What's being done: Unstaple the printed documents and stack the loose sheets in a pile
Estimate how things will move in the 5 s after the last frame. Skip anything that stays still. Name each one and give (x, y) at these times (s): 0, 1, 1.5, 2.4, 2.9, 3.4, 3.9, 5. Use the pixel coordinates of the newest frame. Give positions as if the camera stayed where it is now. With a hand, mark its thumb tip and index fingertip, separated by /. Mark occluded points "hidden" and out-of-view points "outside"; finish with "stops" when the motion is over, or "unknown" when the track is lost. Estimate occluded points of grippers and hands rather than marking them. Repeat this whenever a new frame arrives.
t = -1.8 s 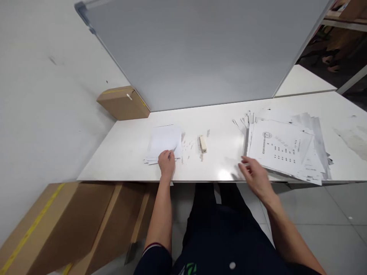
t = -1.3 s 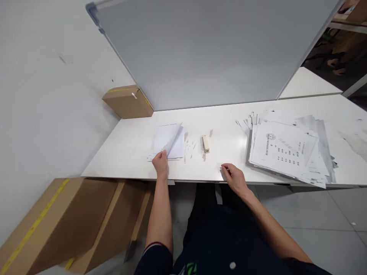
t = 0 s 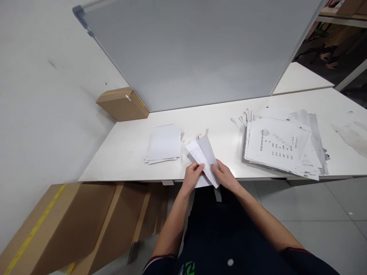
blank white paper sheets: (202, 159) (196, 172) (205, 164) (204, 157) (215, 175) (223, 172) (222, 167) (274, 144)
left hand: (203, 165)/(205, 165) (185, 170)/(186, 166) (189, 169)/(188, 163) (191, 163)/(193, 160) (199, 172)/(200, 178) (198, 156)/(199, 152) (198, 155)/(203, 147) (188, 160)/(189, 154)
right hand: (213, 166)/(209, 160) (211, 172)/(210, 171) (219, 164)/(215, 160) (217, 162)/(212, 157) (227, 175)/(223, 172) (232, 174)/(230, 172) (231, 170)/(229, 168) (302, 147)/(316, 140)

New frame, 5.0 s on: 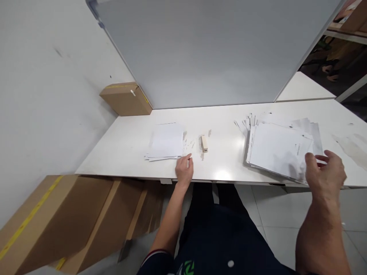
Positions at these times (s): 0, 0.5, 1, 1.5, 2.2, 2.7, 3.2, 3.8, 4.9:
paper sheets with dense printed paragraphs: (167, 141) (167, 139) (180, 154) (193, 178) (196, 175) (190, 172) (204, 174) (200, 162) (206, 157)
left hand: (190, 159)/(190, 154) (173, 154)/(172, 151) (167, 160)/(169, 157) (171, 175)/(182, 170) (182, 171)/(184, 168) (158, 169)/(160, 162) (190, 170)/(189, 170) (186, 165)/(186, 157) (195, 165)/(192, 158)
right hand: (305, 154)/(319, 148) (216, 174)/(212, 170) (214, 169)/(207, 168) (210, 177)/(206, 172) (214, 176)/(209, 175) (225, 173)/(220, 170) (217, 178)/(214, 173) (219, 171)/(214, 165) (218, 164)/(215, 160)

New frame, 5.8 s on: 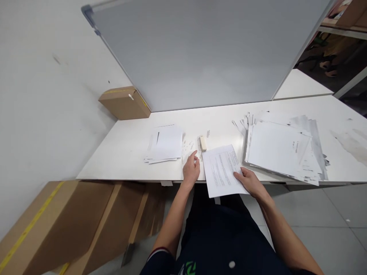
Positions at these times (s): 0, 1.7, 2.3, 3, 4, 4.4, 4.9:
paper sheets with dense printed paragraphs: (223, 171) (278, 149) stops
printed form sheets with a dark stripe: (166, 142) (166, 142) (166, 141) (204, 165) (206, 165) (214, 166) (211, 162)
left hand: (197, 160)/(196, 151) (185, 159)/(181, 152) (170, 155)/(172, 156) (186, 170)/(186, 165) (213, 184)/(218, 181) (191, 170)/(185, 162) (192, 164)/(188, 155)
right hand: (234, 172)/(233, 173) (299, 153)/(302, 149) (220, 172)/(216, 167) (215, 171)/(212, 173) (219, 167)/(214, 169) (220, 170)/(215, 165) (219, 163)/(215, 157)

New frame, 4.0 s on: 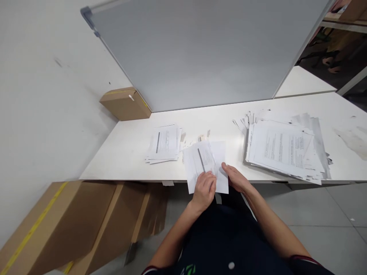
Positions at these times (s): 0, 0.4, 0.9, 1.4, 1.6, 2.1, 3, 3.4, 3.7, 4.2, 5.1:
printed form sheets with a dark stripe: (205, 166) (208, 164) (208, 157) (208, 158) (209, 155) (207, 159) (209, 168) (224, 174) (224, 169) (224, 167) (281, 148)
left hand: (214, 184)/(219, 180) (191, 170)/(186, 162) (192, 164)/(189, 155) (195, 162)/(194, 157) (196, 160)/(197, 159) (191, 165)/(177, 152) (185, 164)/(184, 158) (195, 160)/(196, 156) (199, 155)/(201, 147) (197, 157)/(204, 148) (175, 156)/(172, 147)
right hand: (220, 167)/(215, 169) (220, 169)/(216, 165) (220, 162)/(216, 157) (219, 161)/(215, 158) (217, 161)/(213, 158) (233, 156)/(226, 159) (226, 165)/(229, 173) (231, 174)/(227, 174) (231, 169)/(228, 170) (231, 168)/(228, 169) (291, 154)/(303, 147)

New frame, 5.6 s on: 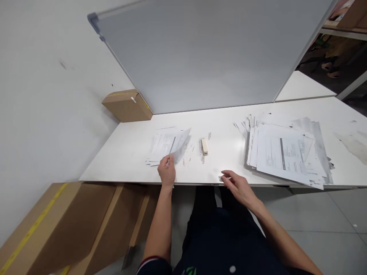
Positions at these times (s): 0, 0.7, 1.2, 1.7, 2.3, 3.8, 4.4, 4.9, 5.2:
paper sheets with a short text block: (176, 146) (199, 157) (202, 162) (205, 167) (198, 168) (201, 166) (211, 166) (206, 165) (205, 165)
left hand: (172, 158)/(173, 157) (206, 166)/(204, 164) (196, 166)/(199, 164) (181, 170)/(183, 169) (187, 172)/(188, 166) (183, 164)/(184, 160) (191, 171)/(189, 161) (194, 171)/(196, 169) (194, 170)/(196, 169)
right hand: (224, 176)/(221, 173) (205, 177)/(203, 164) (215, 166)/(211, 162) (225, 165)/(222, 164) (212, 169)/(211, 160) (217, 173)/(213, 170) (231, 160)/(234, 168) (225, 161)/(228, 166) (225, 162)/(228, 166)

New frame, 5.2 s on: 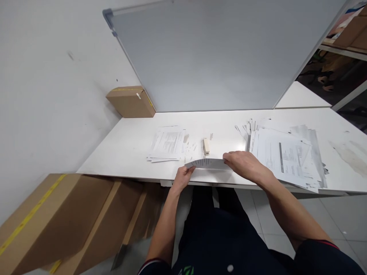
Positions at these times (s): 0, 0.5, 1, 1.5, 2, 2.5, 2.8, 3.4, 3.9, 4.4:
paper sheets with a short text block: (208, 163) (221, 179) (226, 177) (226, 171) (227, 173) (259, 161) (279, 154) stops
paper sheets with faint printed tables: (169, 142) (169, 142) (169, 142) (169, 142) (169, 142) (169, 142) (169, 142) (169, 141) (169, 142) (176, 140)
left hand: (195, 168)/(197, 167) (196, 168)/(197, 171) (200, 157)/(202, 151) (200, 158)/(207, 149) (199, 159)/(206, 149) (183, 156)/(182, 150) (177, 157)/(173, 151) (171, 155)/(172, 157) (171, 157)/(170, 157) (178, 160)/(177, 162)
right hand: (227, 161)/(230, 165) (234, 177)/(238, 185) (235, 176)/(228, 176) (234, 173)/(228, 171) (236, 175)/(230, 173) unknown

